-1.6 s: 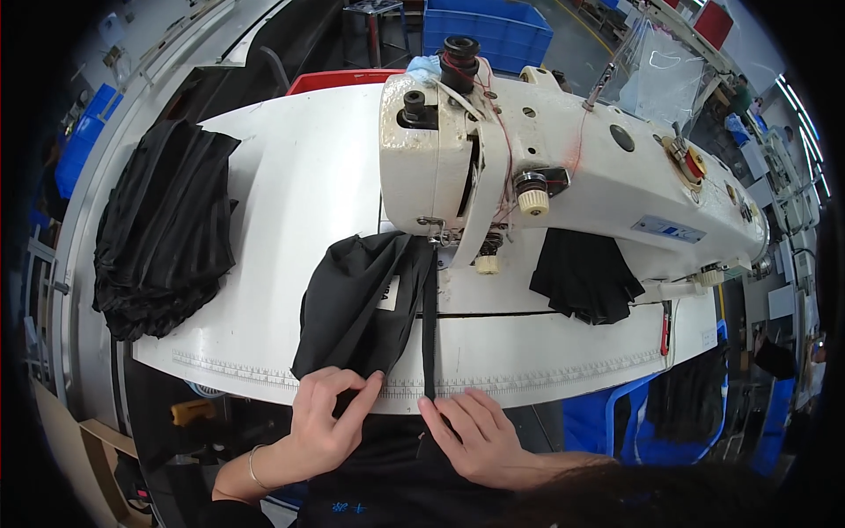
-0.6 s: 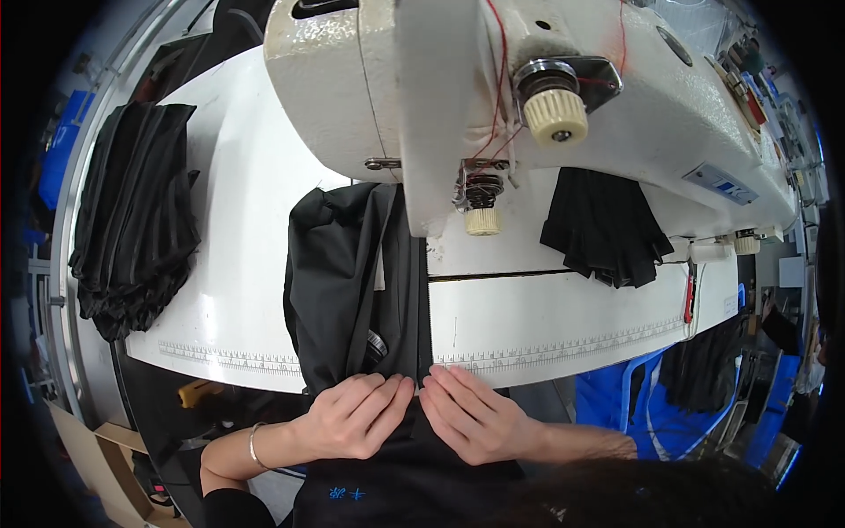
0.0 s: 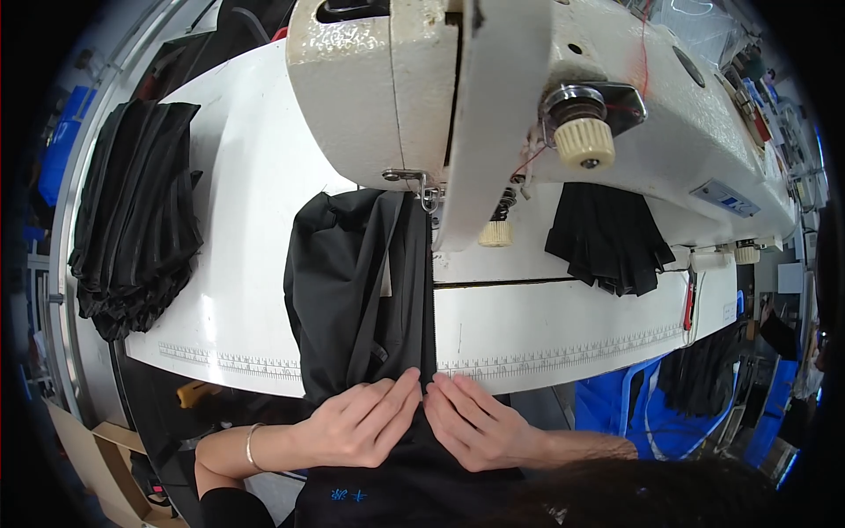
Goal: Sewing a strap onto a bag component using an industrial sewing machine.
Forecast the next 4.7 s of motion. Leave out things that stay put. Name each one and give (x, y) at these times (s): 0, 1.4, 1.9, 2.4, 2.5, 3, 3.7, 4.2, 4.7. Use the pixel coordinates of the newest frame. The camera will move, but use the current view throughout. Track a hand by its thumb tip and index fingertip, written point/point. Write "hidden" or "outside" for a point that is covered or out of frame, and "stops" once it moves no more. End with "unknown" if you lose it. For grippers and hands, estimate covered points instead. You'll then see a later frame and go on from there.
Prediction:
black fabric bag piece: (357, 293) (334, 278) hidden hidden hidden (302, 150) (311, 274) (263, 266) (260, 258)
black strap: (429, 304) (435, 296) (430, 279) (449, 319) (451, 306) (451, 297) (365, 410) (400, 356) (394, 341)
left hand: (388, 404)/(403, 387) (404, 306)/(423, 277) (376, 281)/(396, 261) (382, 281)/(406, 266) (380, 283)/(404, 267) (386, 265)/(410, 243) (369, 362)/(380, 338) (362, 306)/(346, 241) (385, 268)/(383, 242)
right hand: (450, 425)/(439, 399) (440, 327)/(435, 301) (461, 295)/(456, 276) (467, 282)/(457, 259) (467, 282)/(456, 257) (460, 290)/(437, 257) (416, 437)/(394, 414) (395, 256)/(384, 260) (430, 335)/(405, 316)

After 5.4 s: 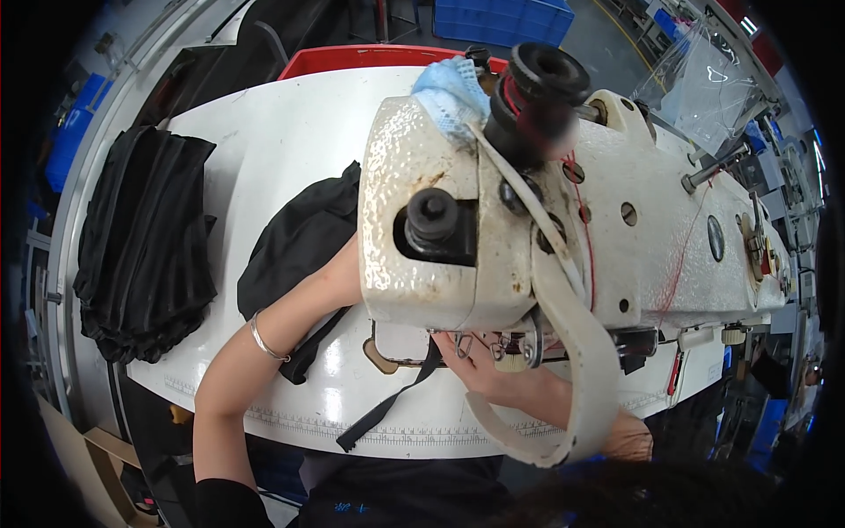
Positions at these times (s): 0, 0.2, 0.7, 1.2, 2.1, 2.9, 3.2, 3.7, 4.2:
black fabric bag piece: (301, 251) (296, 257) (293, 276) (288, 284) (299, 267) (300, 262) (284, 275) (270, 284) (264, 284)
black strap: (393, 399) (388, 403) (423, 401) (423, 489) (423, 489) (433, 412) (434, 398) (430, 397) (426, 401)
left hand: (414, 262)/(433, 226) (404, 270)/(422, 229) (245, 369)/(252, 356) (204, 297)/(236, 284) (323, 342)/(330, 320) (381, 314)/(400, 293) (378, 328)/(399, 308) (366, 338)/(391, 318) (372, 344)/(401, 315)
right hand: (473, 342)/(448, 325) (461, 343)/(437, 326) (415, 482)/(389, 469) (355, 302)/(351, 267) (392, 350)/(374, 325) (436, 411)/(419, 360) (447, 367)/(433, 346) (441, 368)/(430, 348) (439, 368)/(428, 349)

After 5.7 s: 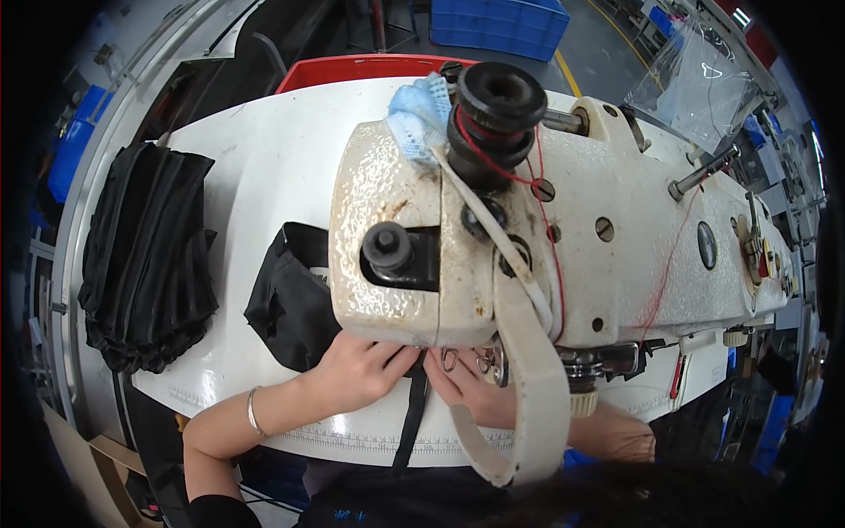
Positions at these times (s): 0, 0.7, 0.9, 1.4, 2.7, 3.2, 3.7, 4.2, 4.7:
black fabric bag piece: (296, 297) (306, 286) (298, 303) (307, 282) (302, 284) (309, 284) (302, 286) (303, 289) (314, 297)
left hand: (392, 368)/(411, 348) (395, 352)/(410, 326) (394, 360)/(410, 336) (398, 349)/(412, 325) (397, 348)/(413, 330) (401, 352)/(419, 329) (400, 352)/(409, 335) (410, 353)/(416, 335) (404, 360)/(408, 353)
right hand: (457, 374)/(436, 353) (470, 357)/(437, 338) (451, 386)/(432, 358) (454, 368)/(439, 346) (468, 357)/(442, 340) (468, 348)/(447, 327) (470, 356)/(437, 336) (459, 365)/(446, 348) (457, 380)/(436, 362)

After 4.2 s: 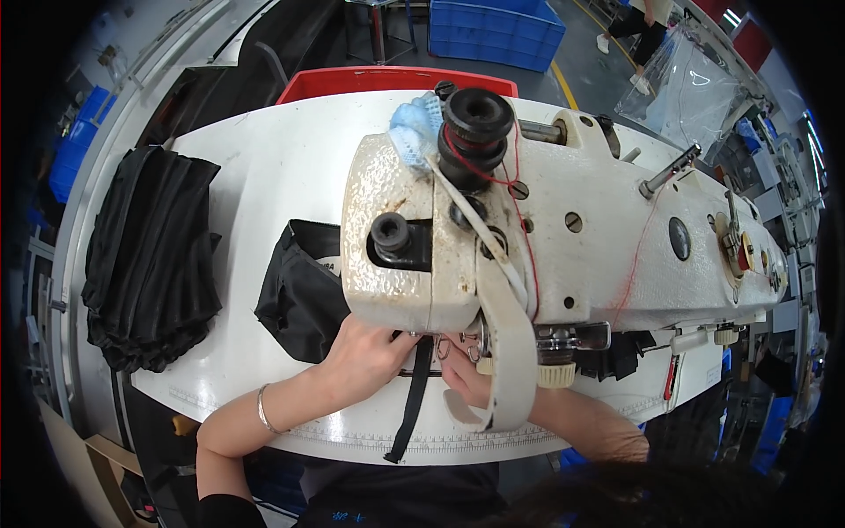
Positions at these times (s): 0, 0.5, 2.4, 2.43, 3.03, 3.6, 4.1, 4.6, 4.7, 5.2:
black fabric bag piece: (304, 290) (315, 297) (365, 367) (368, 366) (341, 310) (368, 365) (370, 369) (322, 336) (316, 334) hidden
black strap: (416, 393) (410, 398) (428, 373) (431, 374) (433, 367) (434, 365) (436, 370) hidden hidden hidden
left hand: (406, 354)/(412, 337) (401, 360)/(405, 353) (388, 468)/(394, 460) (390, 466)/(396, 459) (288, 351)/(300, 314) (404, 448)/(417, 432) (408, 445)/(421, 426) (403, 359)/(420, 346) (392, 350)/(408, 336) (396, 371)/(413, 348)
right hand: (455, 367)/(442, 350) (453, 381)/(432, 363) (445, 448)/(431, 434) (445, 449)/(432, 435) (454, 449)/(442, 433) (454, 456)/(445, 438) (460, 453)/(449, 435) (460, 377)/(438, 362) (456, 375)/(433, 357) (461, 372)/(450, 357)

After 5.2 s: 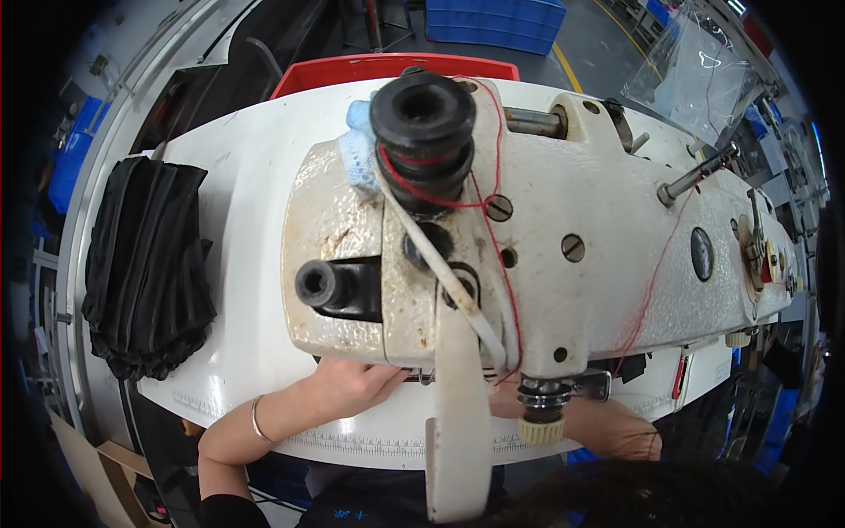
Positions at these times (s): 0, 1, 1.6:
right hand: (462, 372)/(450, 357) (455, 366)/(449, 350) (463, 366)/(439, 341)

